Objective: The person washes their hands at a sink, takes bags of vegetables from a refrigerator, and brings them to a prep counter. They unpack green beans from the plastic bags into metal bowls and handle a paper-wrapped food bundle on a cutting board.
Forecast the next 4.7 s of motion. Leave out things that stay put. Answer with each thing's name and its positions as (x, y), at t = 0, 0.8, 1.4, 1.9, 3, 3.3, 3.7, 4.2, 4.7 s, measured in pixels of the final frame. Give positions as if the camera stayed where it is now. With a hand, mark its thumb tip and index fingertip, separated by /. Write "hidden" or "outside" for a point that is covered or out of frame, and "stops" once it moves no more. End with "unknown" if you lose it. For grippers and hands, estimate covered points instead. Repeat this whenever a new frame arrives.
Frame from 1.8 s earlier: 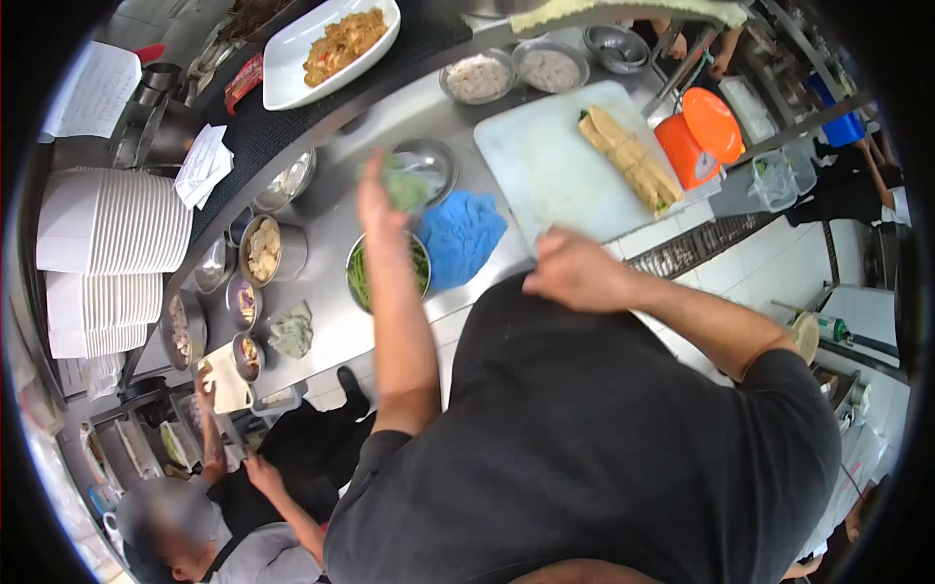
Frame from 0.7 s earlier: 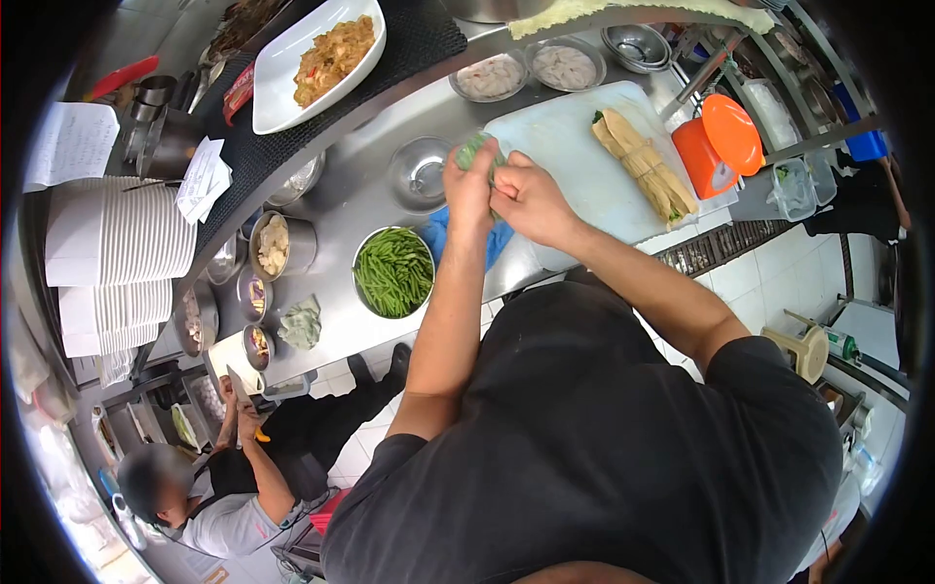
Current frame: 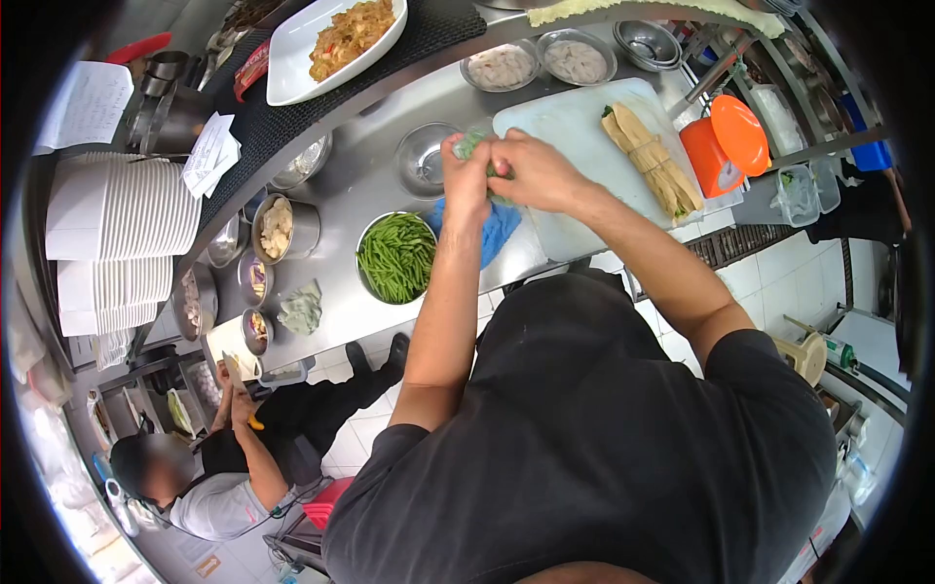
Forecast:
clear plastic bag: (476, 155) (493, 174) (511, 162) (495, 134) (497, 196) (492, 164) (496, 187) (527, 213) (534, 205)
small bunch of cut green beans: (473, 152) (500, 186) (511, 165) (495, 139) (493, 205) (492, 174) (507, 195) (533, 237) (534, 223)
left hand: (493, 142)/(472, 135) (494, 134)/(500, 141) (483, 126)/(500, 125) (532, 162)/(483, 113) (461, 181)/(528, 168) (476, 145)/(478, 133) (476, 173)/(478, 150) (526, 167)/(509, 143) (528, 181)/(521, 159)
right hand: (495, 182)/(505, 170) (497, 174)/(521, 169) (518, 133)/(539, 151) (514, 161)/(537, 156) (508, 137)/(502, 143) (501, 148)/(470, 159) (508, 165)/(489, 163) (529, 188)/(526, 183) unknown

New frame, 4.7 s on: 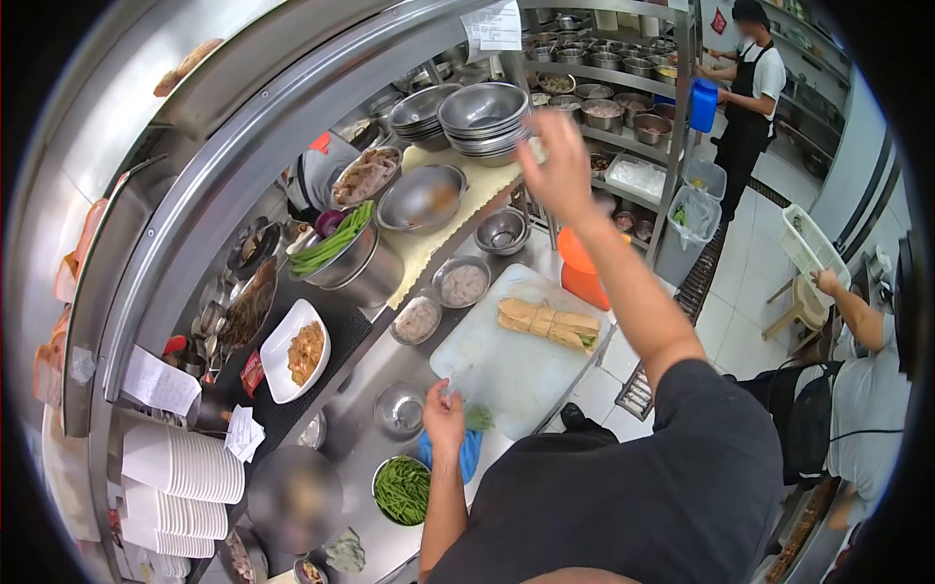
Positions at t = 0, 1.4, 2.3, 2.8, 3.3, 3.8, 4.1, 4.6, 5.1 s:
clear plastic bag: (470, 407) (467, 399) (460, 391) (387, 407) (396, 419) (380, 399) (351, 416) (445, 391) (585, 343)
small bunch of cut green beans: (478, 419) (474, 410) (474, 416) (415, 372) (409, 410) (410, 407) (410, 406) (362, 424) (357, 416)
small steel bowl: (400, 410) (400, 410) (400, 410) (400, 410) (400, 410) (400, 410) (403, 403) (360, 423) (355, 416)
left hand: (457, 394)/(447, 382) (446, 387)/(447, 389) (432, 381)/(433, 377) (353, 436)/(351, 428) (385, 431)/(377, 434) (388, 418)/(390, 426) (388, 422)/(394, 431) (348, 450)/(355, 450) (406, 506)/(403, 496)
right hand: (523, 144)/(527, 125) (491, 204)/(490, 183) (476, 340)/(458, 348) (383, 361)/(390, 371) (392, 403)/(393, 399) (354, 385)/(353, 381) (351, 388)/(349, 383) (450, 339)/(457, 342) (553, 336)/(564, 311)

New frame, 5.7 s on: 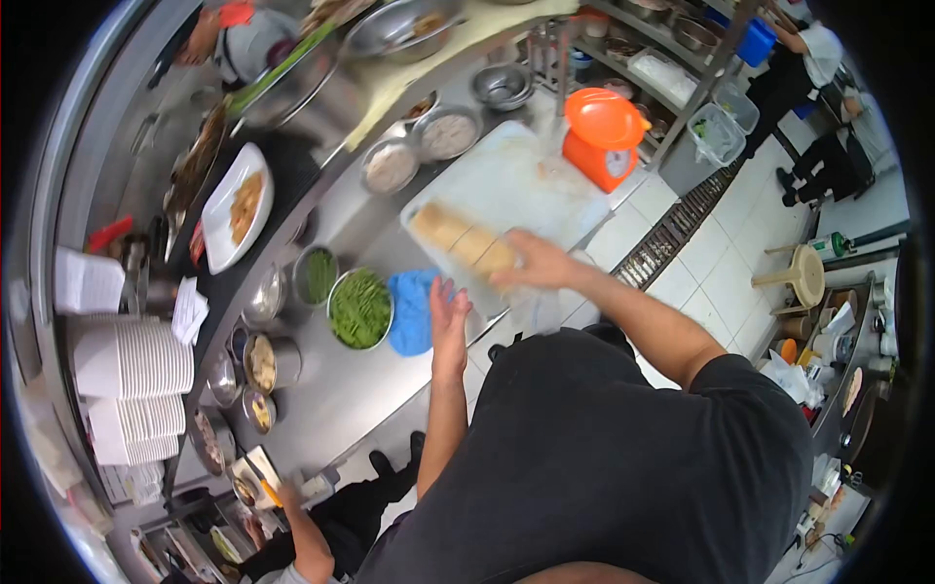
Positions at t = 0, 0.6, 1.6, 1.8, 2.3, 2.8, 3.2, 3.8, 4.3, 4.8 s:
clear plastic bag: (535, 305) (716, 151) hidden hidden hidden hidden hidden hidden hidden hidden
paper-wrapped bundle of greens: (467, 244) (533, 247) (554, 219) (540, 242) (556, 252) (585, 216) (607, 200) (608, 204) (513, 210) (498, 228)
thin rubber band: (459, 237) hidden (572, 175) (575, 149) (622, 115) hidden hidden hidden hidden hidden
thin rubber band: (482, 254) hidden (575, 215) (581, 211) (595, 203) (608, 194) (629, 177) (685, 84) (672, 124) hidden
left hand: (449, 294)/(445, 285) (548, 222)/(561, 228) (598, 217)/(553, 194) (567, 259)/(543, 219) (546, 253)/(568, 237) (597, 205)/(614, 209) (618, 187)/(634, 186) (633, 189)/(625, 194) (548, 189)/(513, 190) (505, 206)/(483, 218)
right hand: (495, 278)/(503, 244) (732, 143)/(739, 154) (588, 172)/(589, 173) (582, 160)/(585, 165) (631, 131)/(629, 132) (664, 141)/(649, 132) (677, 114)/(670, 110) (693, 91)/(696, 99) (670, 123)/(671, 127) (690, 139)/(692, 145)

